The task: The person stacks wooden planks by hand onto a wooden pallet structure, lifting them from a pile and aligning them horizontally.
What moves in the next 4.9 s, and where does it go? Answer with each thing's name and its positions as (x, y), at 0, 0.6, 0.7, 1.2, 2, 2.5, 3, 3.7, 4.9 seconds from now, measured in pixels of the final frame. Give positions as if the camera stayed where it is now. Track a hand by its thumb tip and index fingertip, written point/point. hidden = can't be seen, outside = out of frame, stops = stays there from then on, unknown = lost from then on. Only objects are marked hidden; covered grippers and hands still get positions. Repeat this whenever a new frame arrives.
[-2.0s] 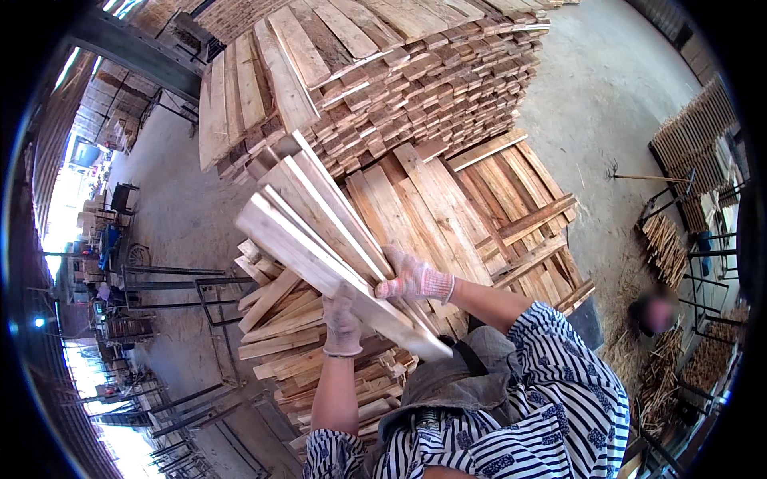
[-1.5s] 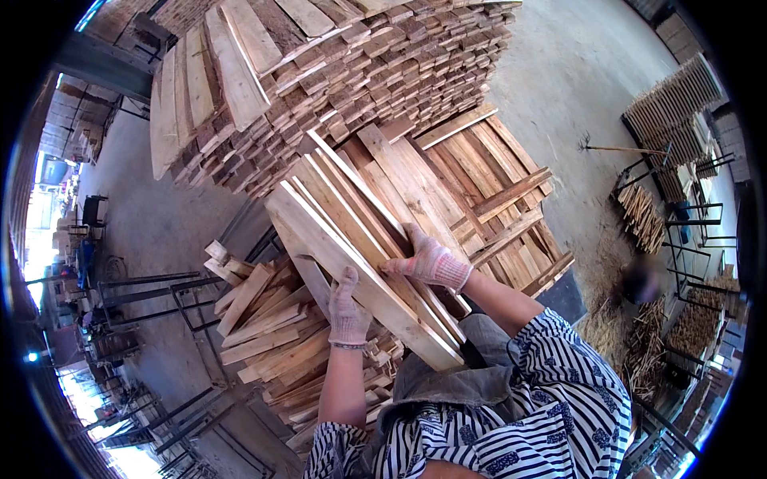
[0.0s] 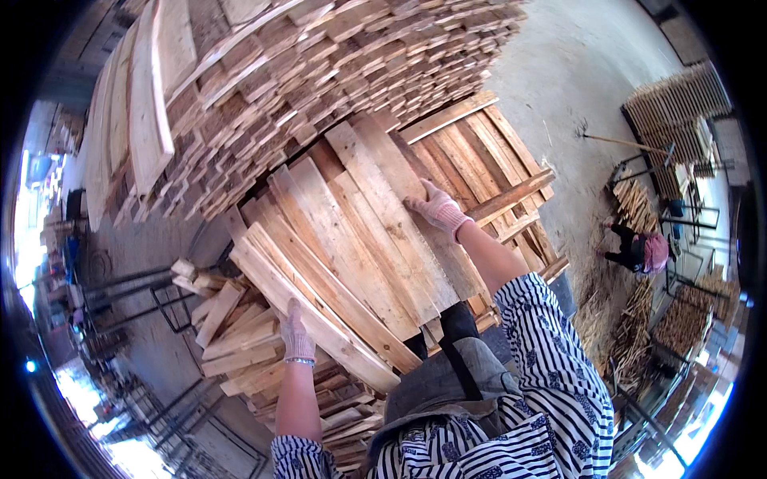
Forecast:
bundle of pale wooden planks: (318, 305) (308, 319) (295, 314) (216, 293) (349, 228) (542, 229) (537, 225) (390, 196) (389, 296)
dark brown wooden planks: hidden hidden hidden hidden (252, 251) (301, 196) (299, 174) (286, 176) (286, 176)
left hand: (292, 298)/(291, 298) (285, 324)/(288, 311) (278, 330)/(278, 314) (248, 374)/(224, 341) (320, 339)/(300, 287) (315, 206)/(295, 170) (308, 178)/(304, 149) (409, 374)/(352, 272) (409, 293)/(402, 281)
right hand: (407, 199)/(425, 179) (344, 301)/(336, 271) (346, 300)/(335, 268) (312, 374)/(276, 310) (356, 336)/(352, 268) (541, 266)/(538, 250) (533, 263)/(530, 248) (391, 349)/(381, 266) (467, 337)/(462, 305)

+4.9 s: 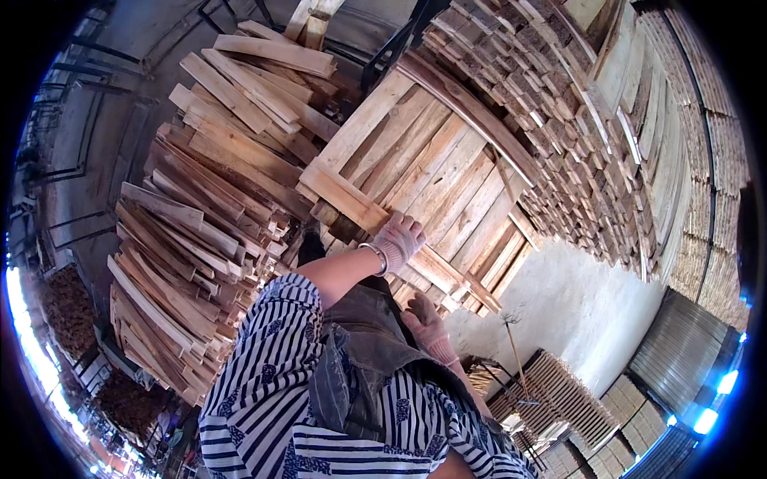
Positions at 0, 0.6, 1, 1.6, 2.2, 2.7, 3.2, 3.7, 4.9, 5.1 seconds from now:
bundle of pale wooden planks: (383, 228) (374, 228) (374, 228) (380, 222) (358, 217) (331, 202) stops
bundle of mixed wooden planks: (252, 86) (252, 86) (252, 86) (252, 86) (252, 86) (252, 86) (252, 86) (257, 92) (234, 111) (227, 118)
left hand: (407, 247)/(412, 236) (341, 214)/(310, 193) (340, 220)/(361, 226) (365, 220)/(366, 190) (358, 214)/(363, 187) (249, 141)/(214, 150) (250, 148)/(213, 145) (249, 149)/(211, 148) (215, 122)/(217, 124) (201, 149)/(210, 148)
right hand: (402, 315)/(416, 294) (447, 306)/(442, 303) (448, 307)/(442, 304) (429, 261)/(451, 232) (392, 243)/(406, 208) (347, 57)/(342, 54) (319, 61)/(317, 61) (307, 61)/(320, 76) (263, 95)/(268, 108) (249, 118)/(248, 132)

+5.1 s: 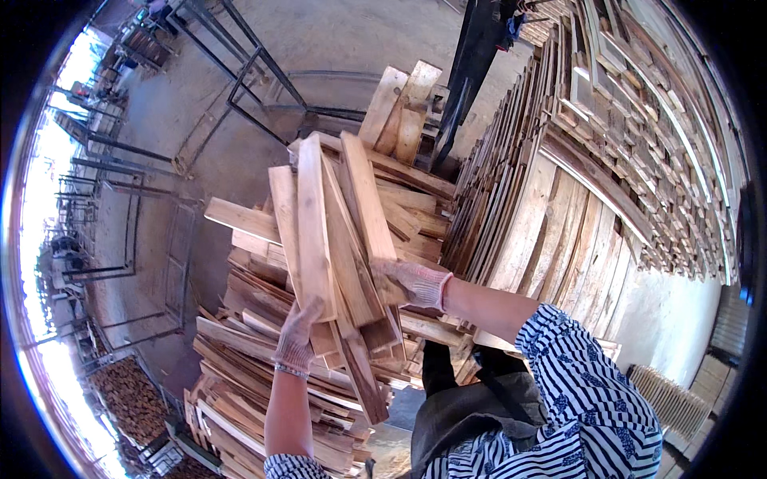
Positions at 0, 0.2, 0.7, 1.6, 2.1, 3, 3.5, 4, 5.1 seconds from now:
bundle of mixed wooden planks: (336, 245) (335, 244) (356, 293) (594, 275) (599, 274) (606, 290) (560, 252) (548, 237) (579, 264)
light wooden plank: hidden hidden hidden hidden hidden (623, 319) (622, 295) (604, 270) (589, 277)
left hand: (315, 292)/(320, 285) (313, 296)/(321, 286) (335, 338)/(328, 318) (542, 335)/(529, 279) (571, 297)/(549, 248) (590, 293)/(558, 245) (579, 270)/(566, 227) (578, 275)/(570, 231) (574, 267)/(564, 221)
right hand: (374, 246)/(367, 259) (357, 243)/(353, 257) (371, 312)/(383, 299) (576, 339)/(594, 312) (609, 286)/(611, 278) (615, 326)/(625, 303) (607, 318)/(618, 303) (592, 294)/(601, 279) (585, 282)/(586, 279)

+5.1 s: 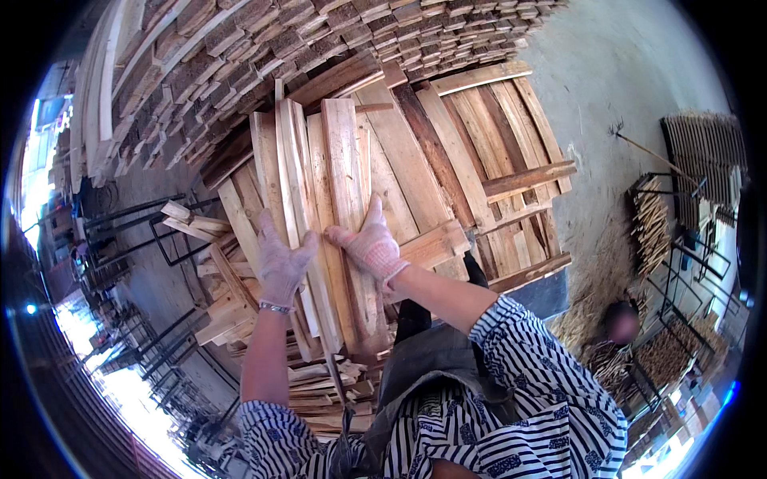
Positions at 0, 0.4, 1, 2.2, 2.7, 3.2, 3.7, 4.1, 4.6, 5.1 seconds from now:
bundle of mixed wooden planks: (318, 222) (307, 213) (304, 208) (283, 216) (287, 213) (297, 220) (308, 221) (321, 224) (314, 224) (290, 194)
small bunch of tan planks: (350, 222) (383, 195) (449, 79) (481, 149) (473, 140) (468, 143) (479, 170) stops
small bunch of light planks: hidden hidden hidden hidden hidden hidden hidden (348, 205) (357, 205) (322, 225)
left hand: (309, 233)/(262, 213) (320, 228)/(265, 207) (321, 220)/(268, 202) (292, 256)/(248, 227) (294, 253)/(248, 226) (314, 244)/(258, 221) (295, 252)/(275, 226) (313, 241)/(276, 222) (313, 234)/(290, 216) (303, 233)/(292, 214)
right hand: (333, 236)/(381, 203) (367, 223)/(424, 164) (369, 199)/(421, 112) (484, 162)/(494, 141) (471, 154)/(488, 129) (447, 126)/(461, 103) (296, 254)/(350, 209) (333, 230)/(357, 206) (339, 208)/(366, 186) (301, 248)/(348, 202)

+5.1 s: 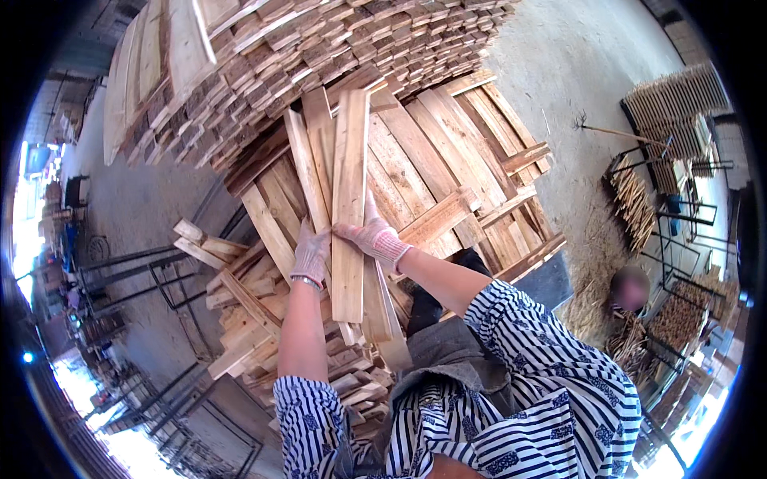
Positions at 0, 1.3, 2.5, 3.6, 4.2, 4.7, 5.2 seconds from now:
bundle of mixed wooden planks: (314, 192) (315, 221) (294, 221) (299, 216) (396, 136) (514, 75) (487, 115)
small bunch of light planks: (351, 210) (483, 120) (473, 150) (491, 132) stops
left hand: (330, 224)/(315, 212) (320, 225)/(292, 220) (318, 238)/(285, 236) (320, 234)/(282, 237) (402, 174)/(389, 175) (394, 156)/(360, 134) (377, 184)/(349, 165)
right hand: (335, 229)/(371, 190) (469, 164)/(477, 147) (468, 146)/(480, 132) (486, 127)/(498, 111) (428, 204)/(424, 170) (493, 144)/(513, 120) (489, 154)/(494, 130)

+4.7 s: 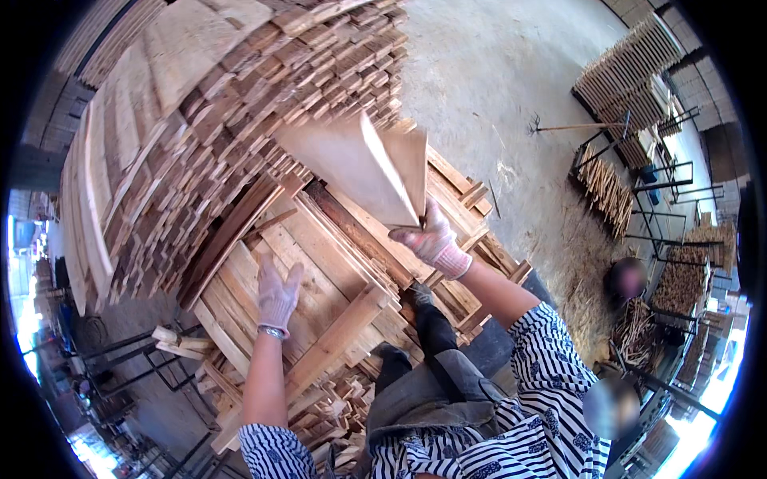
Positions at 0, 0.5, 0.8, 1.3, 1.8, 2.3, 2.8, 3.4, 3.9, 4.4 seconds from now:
bundle of mixed wooden planks: (372, 168) (384, 194) (406, 197) (417, 173) (425, 161) (412, 191) (412, 191) hidden hidden hidden
narrow brown wooden plank: hidden hidden hidden hidden hidden (236, 397) (236, 397) (241, 411) (251, 426) (243, 426)
rough-edged wooden plank: hidden hidden hidden hidden hidden hidden (257, 341) (257, 341) (253, 343) (250, 359)
left hand: (300, 267)/(268, 250) (301, 286)/(271, 275) (300, 289)/(272, 273) (300, 292)/(273, 276) (306, 293)/(274, 276) (320, 274)/(287, 268) (241, 377)/(230, 383) (276, 414)/(270, 423) (270, 412)/(283, 423) (267, 421)/(277, 421)
right hand: (388, 232)/(409, 194) (406, 225)/(408, 195) (418, 223)/(419, 203) (421, 186)/(430, 171) (424, 176)/(429, 160) (410, 229)/(413, 215) (377, 379)/(374, 368) (237, 355)/(239, 348) (255, 349)/(257, 330) (241, 391)/(241, 374)

